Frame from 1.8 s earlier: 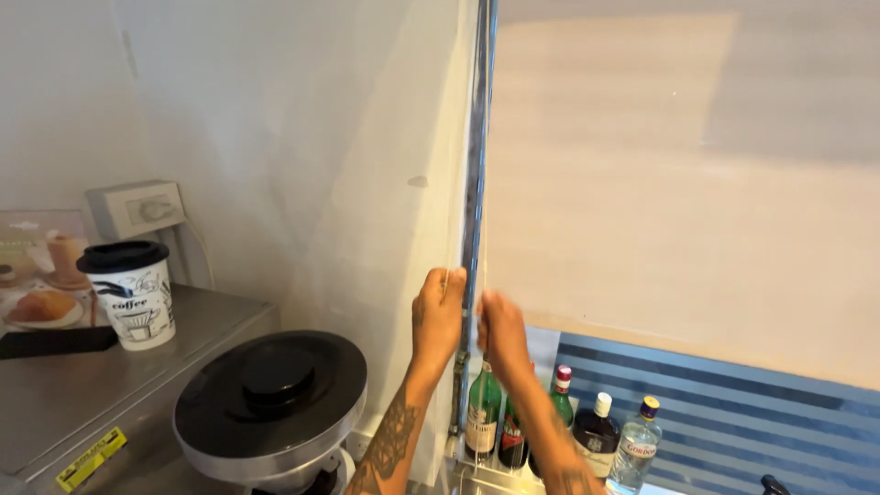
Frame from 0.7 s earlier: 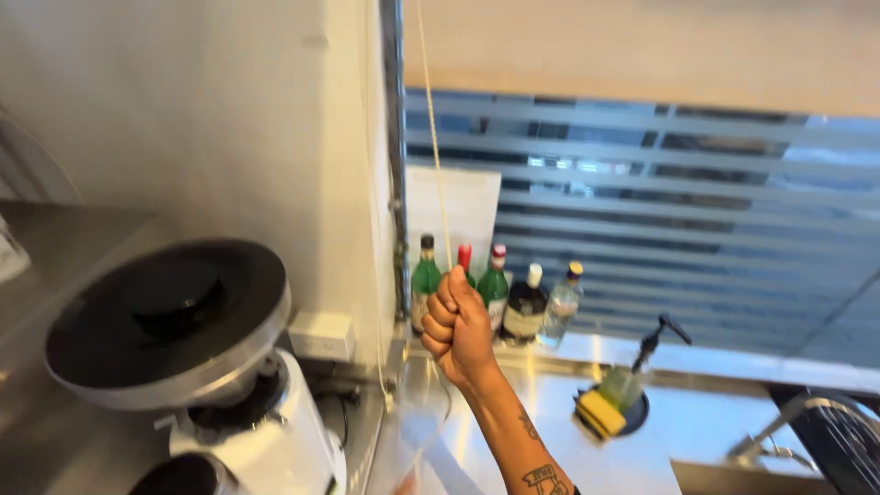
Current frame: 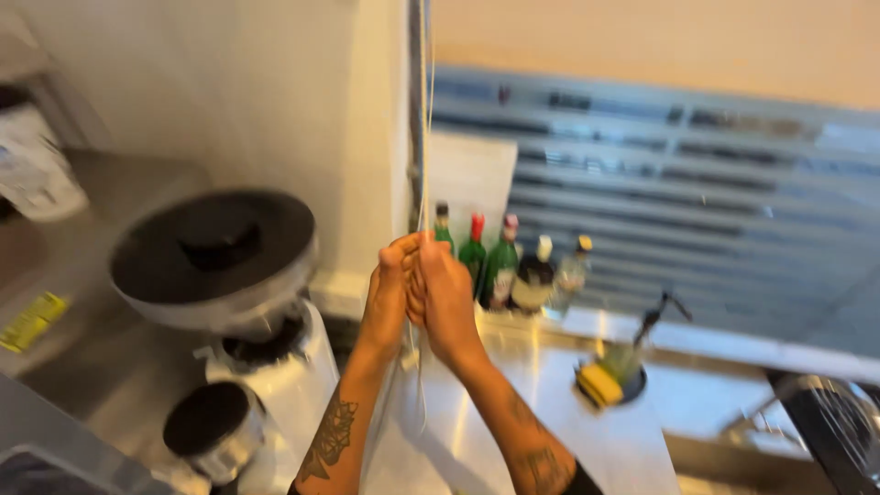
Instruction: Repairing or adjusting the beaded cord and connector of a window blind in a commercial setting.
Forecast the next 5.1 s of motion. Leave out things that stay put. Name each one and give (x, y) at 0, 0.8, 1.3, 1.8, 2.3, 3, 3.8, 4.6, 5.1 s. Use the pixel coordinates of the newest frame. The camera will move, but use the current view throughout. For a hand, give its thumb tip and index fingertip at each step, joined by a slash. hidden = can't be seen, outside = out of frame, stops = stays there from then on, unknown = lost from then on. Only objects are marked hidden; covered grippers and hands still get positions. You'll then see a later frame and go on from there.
white beaded blind cord: (424, 227) (357, 107) (391, 147) (388, 131) (382, 117) (397, 119) (398, 115) (415, 125) (423, 131)
beige roller blind: (660, 41) outside outside (519, 66) (519, 66) (519, 66) (519, 66) (576, 3) outside
left hand: (383, 251)/(426, 241) (340, 184)/(347, 220) (372, 107)/(370, 143) (384, 84)/(406, 89) (399, 113)/(406, 111) (402, 113)/(403, 119) (429, 109)/(430, 125) (393, 145)/(394, 145) (382, 184)/(384, 166)
right hand: (438, 244)/(430, 281) (387, 69)/(388, 81) (408, 289)/(405, 324) (448, 390)/(448, 388) (423, 111)/(407, 112) (406, 92)/(422, 94) (517, 115)/(504, 123) (416, 46)/(432, 89) (409, 42)/(426, 97)

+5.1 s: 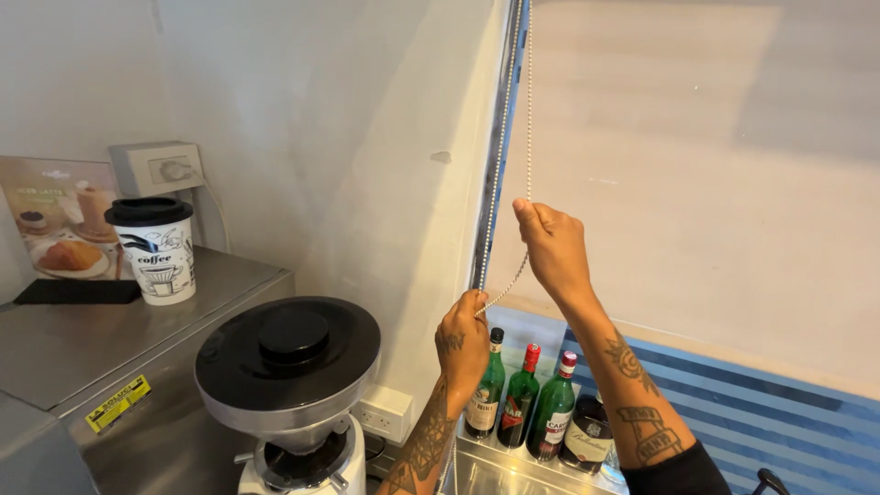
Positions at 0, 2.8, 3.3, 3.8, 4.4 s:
white beaded blind cord: (520, 268) (505, 396) (478, 390) (522, 381) (506, 403)
beige roller blind: (701, 179) (710, 218) hidden hidden hidden
left hand: (474, 310)/(477, 294) (497, 383)/(518, 377) outside unknown
right hand: (519, 200)/(527, 241) outside outside (516, 480)/outside outside

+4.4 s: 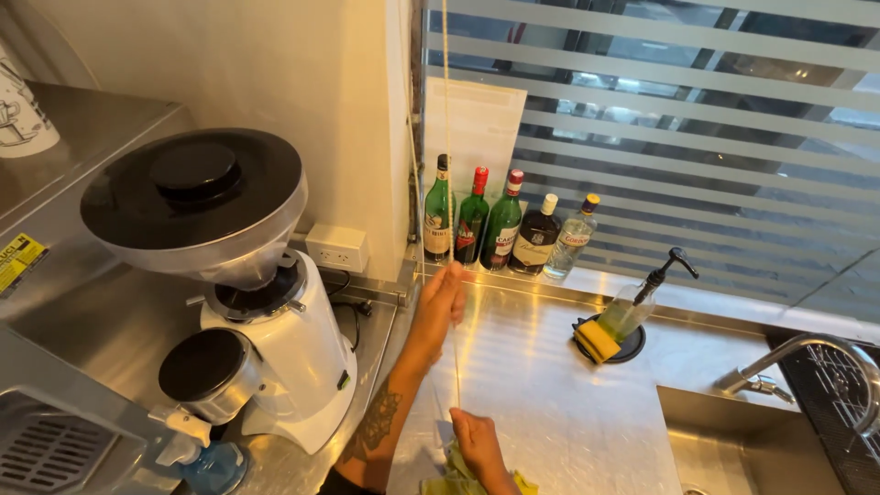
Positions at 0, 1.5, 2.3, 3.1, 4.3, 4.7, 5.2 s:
white beaded blind cord: (450, 241) (455, 328) (426, 349) (462, 335) (463, 345) (459, 352) (462, 344)
small white cord connector: hidden hidden (495, 424) (522, 420) (547, 422) (549, 424) (553, 438)
left hand: (451, 275)/(468, 285) (452, 473)/(448, 463) (485, 419)/(469, 414) (506, 399)/(497, 390) (529, 405)/(520, 401) (533, 405)/(516, 400) (533, 410)/(512, 408)
right hand: (456, 410)/(460, 428) (487, 440)/(484, 439) (504, 428)/(503, 418) (534, 424)/(525, 413) (556, 428)/(555, 419) (555, 434)/(560, 420) (552, 444)/(563, 437)

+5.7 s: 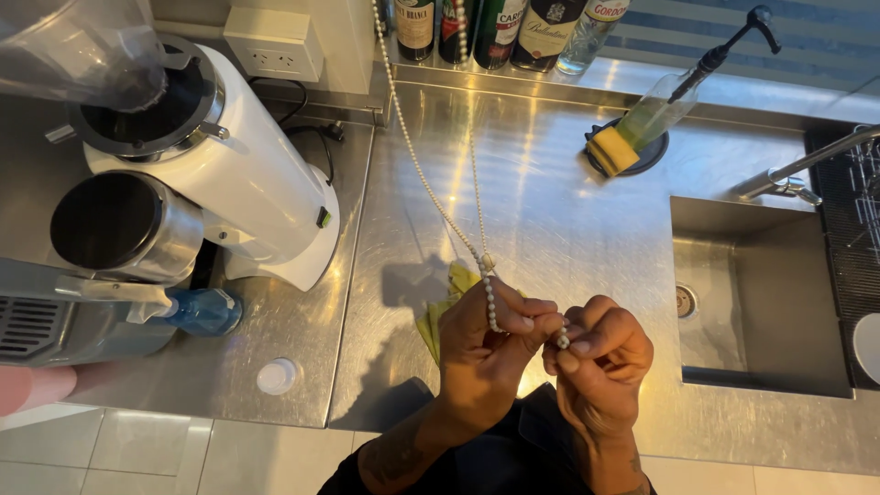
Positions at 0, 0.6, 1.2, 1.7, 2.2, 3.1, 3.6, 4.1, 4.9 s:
white beaded blind cord: (461, 234) (475, 236) (485, 237) (501, 240) (476, 234) (423, 232) (395, 225) (505, 258) (438, 263)
small white cord connector: (562, 340) (547, 330) (541, 337) (535, 343) (514, 364) (487, 393) (518, 361) (562, 316) (567, 369)
left hand: (548, 325)/(526, 326) (513, 349)/(511, 333) (511, 347)/(524, 321) (524, 343)/(518, 341) (530, 359)/(527, 363) (460, 270)/(453, 268) (461, 275)/(465, 279) (513, 342)/(518, 333) (554, 382)/(553, 360)
right hand: (567, 352)/(582, 348) (562, 339)/(568, 336) (545, 331)/(551, 328) (545, 351)/(545, 354) (546, 355)/(552, 366) (503, 345)/(499, 339) (485, 395)/(481, 390) (537, 330)/(537, 324) (583, 366)/(572, 357)

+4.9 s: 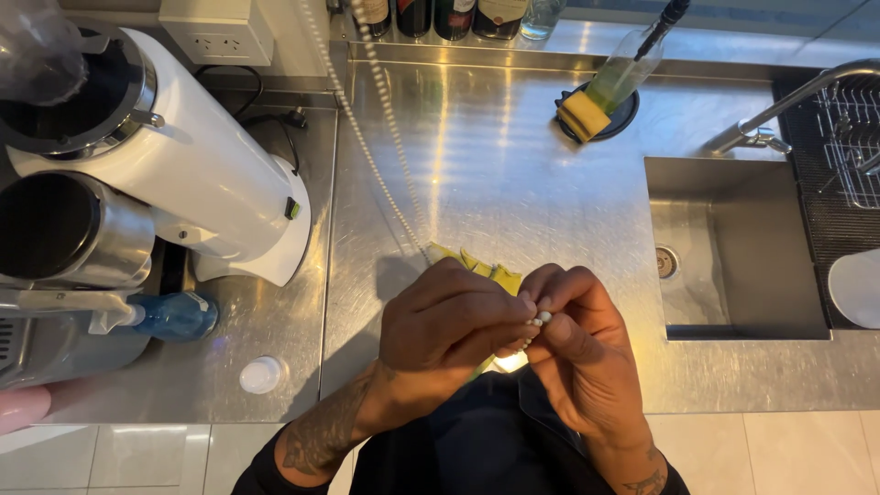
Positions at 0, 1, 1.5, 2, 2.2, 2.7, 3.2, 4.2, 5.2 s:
white beaded blind cord: (410, 220) (381, 221) (475, 220) (429, 233) (468, 224) (464, 219) (505, 221) (480, 218) (325, 126)
yellow-green cloth: (481, 275) (481, 275) (481, 275) (481, 275) (481, 275) (481, 275) (481, 275) (481, 275) (472, 302)
small white cord connector: (545, 318) (520, 329) (521, 322) (516, 316) (508, 314) hidden hidden hidden hidden
left hand: (532, 332)/(530, 310) (508, 333)/(513, 316) (511, 332)/(520, 325) (507, 321)/(514, 311) (499, 326)/(505, 309) (517, 333)/(517, 309) (508, 369)/(510, 352) (483, 333)/(494, 316) (430, 321)/(409, 310)
right hand: (561, 315)/(550, 308) (526, 338)/(521, 324) (512, 338)/(512, 321) (511, 325)/(506, 293) (513, 320)/(509, 298) (535, 340)/(538, 323) (549, 375)/(541, 348) (517, 337)/(514, 325) (461, 379)/(476, 363)

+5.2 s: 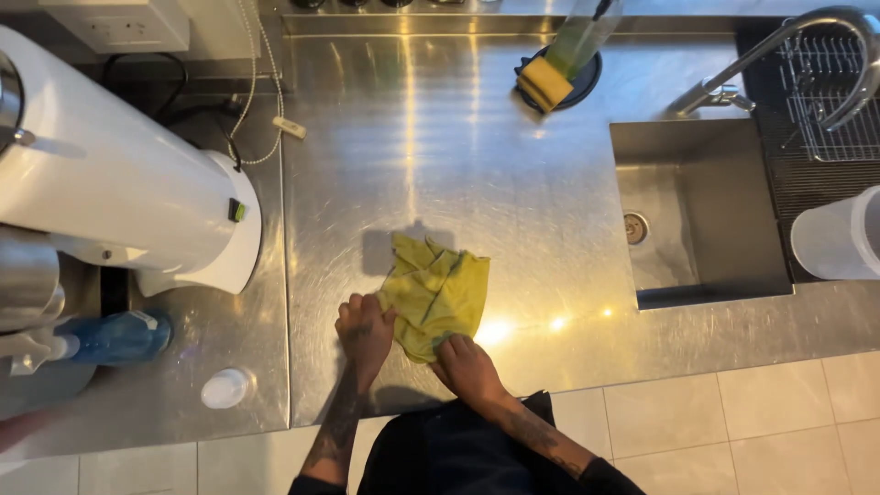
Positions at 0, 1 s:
yellow-green cloth: (436, 296) (457, 324)
left hand: (398, 315)/(375, 306) (396, 347)/(401, 332)
right hand: (432, 374)/(446, 356) (505, 344)/(503, 324)

